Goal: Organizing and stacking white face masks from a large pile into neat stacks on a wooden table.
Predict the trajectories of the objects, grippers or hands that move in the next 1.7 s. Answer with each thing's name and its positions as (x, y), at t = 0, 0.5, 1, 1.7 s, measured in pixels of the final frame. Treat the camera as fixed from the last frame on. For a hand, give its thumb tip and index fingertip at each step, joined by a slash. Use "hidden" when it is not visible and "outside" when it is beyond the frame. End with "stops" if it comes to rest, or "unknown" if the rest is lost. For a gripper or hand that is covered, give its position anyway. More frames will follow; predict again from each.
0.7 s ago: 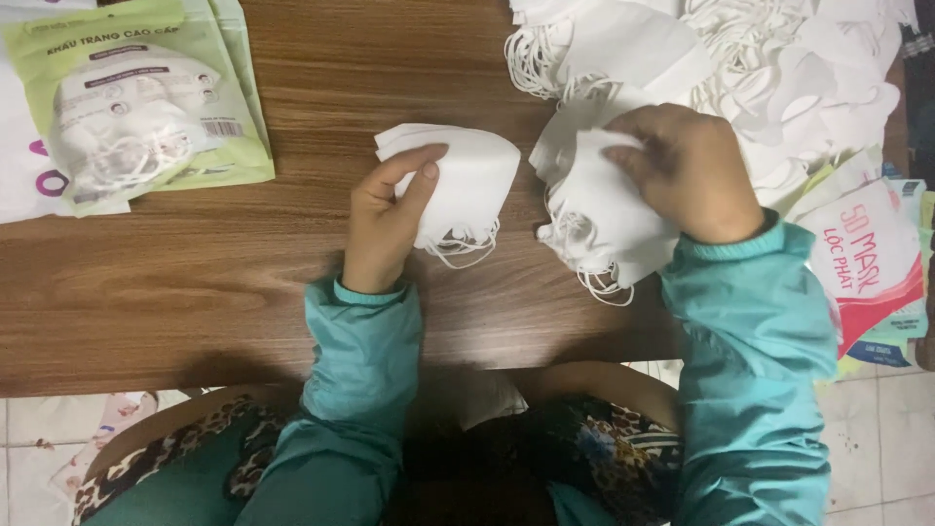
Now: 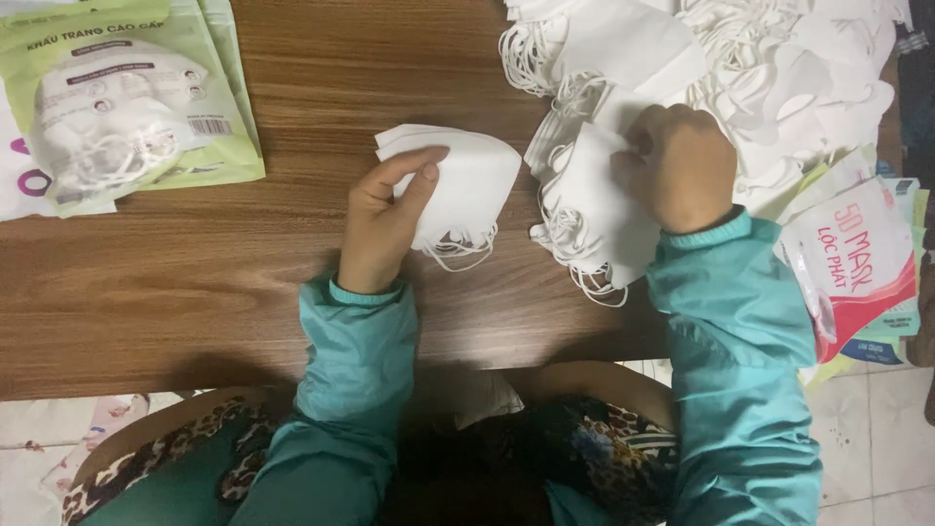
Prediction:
stack of white face masks: (462, 183) (456, 170) (463, 194) (417, 147)
single white face mask: (599, 202) (518, 236) (485, 205) (538, 115)
left hand: (432, 164)/(442, 149) (458, 184)/(465, 166) (434, 177)/(455, 170) (351, 137)/(379, 132)
right hand: (629, 162)/(637, 141) (530, 189)/(535, 172) (508, 210)/(505, 179) (583, 148)/(574, 120)

